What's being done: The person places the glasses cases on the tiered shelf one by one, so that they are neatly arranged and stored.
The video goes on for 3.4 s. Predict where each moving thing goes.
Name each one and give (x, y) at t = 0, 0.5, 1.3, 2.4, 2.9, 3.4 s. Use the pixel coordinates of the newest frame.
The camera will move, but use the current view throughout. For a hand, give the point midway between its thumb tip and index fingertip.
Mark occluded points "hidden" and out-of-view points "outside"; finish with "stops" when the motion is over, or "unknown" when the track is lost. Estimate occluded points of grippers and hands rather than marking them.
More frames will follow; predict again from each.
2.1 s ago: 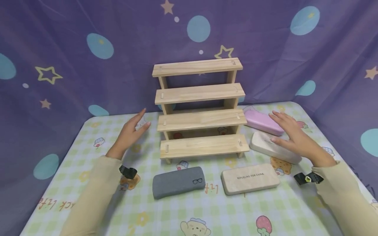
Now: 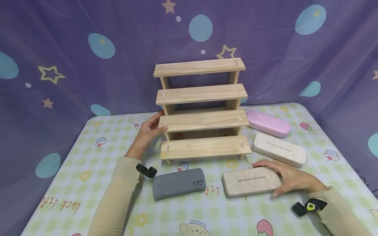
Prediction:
beige glasses case with lettering: (252, 182) (252, 181) (251, 176) (226, 134) (221, 103) (215, 83)
right hand: (259, 179) (258, 181) (257, 173) (234, 130) (228, 100) (222, 81)

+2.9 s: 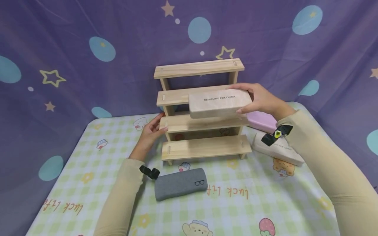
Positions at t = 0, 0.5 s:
beige glasses case with lettering: (220, 103) (214, 83)
right hand: (228, 100) (221, 81)

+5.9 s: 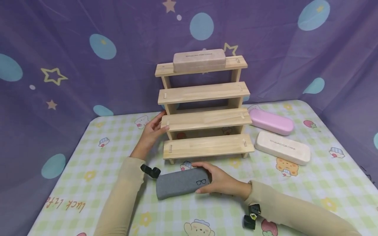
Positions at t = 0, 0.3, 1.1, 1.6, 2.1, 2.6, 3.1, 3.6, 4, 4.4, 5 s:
gray glasses case with glasses logo: (182, 183) (183, 183) (183, 183) (187, 182) (191, 169) (195, 144) (199, 116) (201, 93) (202, 91) stops
right hand: (189, 177) (188, 179) (190, 180) (193, 176) (199, 165) (206, 141) (208, 113) (210, 91) (210, 87) stops

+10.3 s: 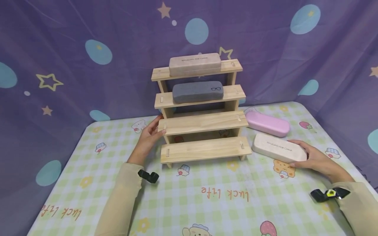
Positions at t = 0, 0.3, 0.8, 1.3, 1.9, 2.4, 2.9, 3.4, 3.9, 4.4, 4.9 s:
off-white glasses case with lettering: (279, 148) (280, 149) (280, 148) (285, 141) (275, 134) (255, 133) (233, 127) (215, 120) (207, 118) (203, 119) (201, 118)
right hand: (285, 152) (284, 152) (286, 150) (293, 144) (284, 137) (265, 134) (242, 126) (224, 119) (215, 116) (210, 117) (208, 117)

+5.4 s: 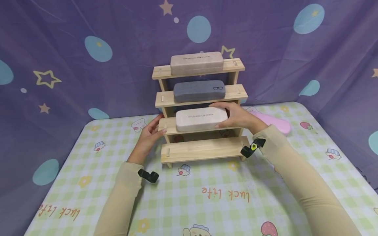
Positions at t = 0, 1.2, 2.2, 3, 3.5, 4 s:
right hand: (208, 117) (210, 115) (259, 125) (281, 121) (277, 120) (274, 119)

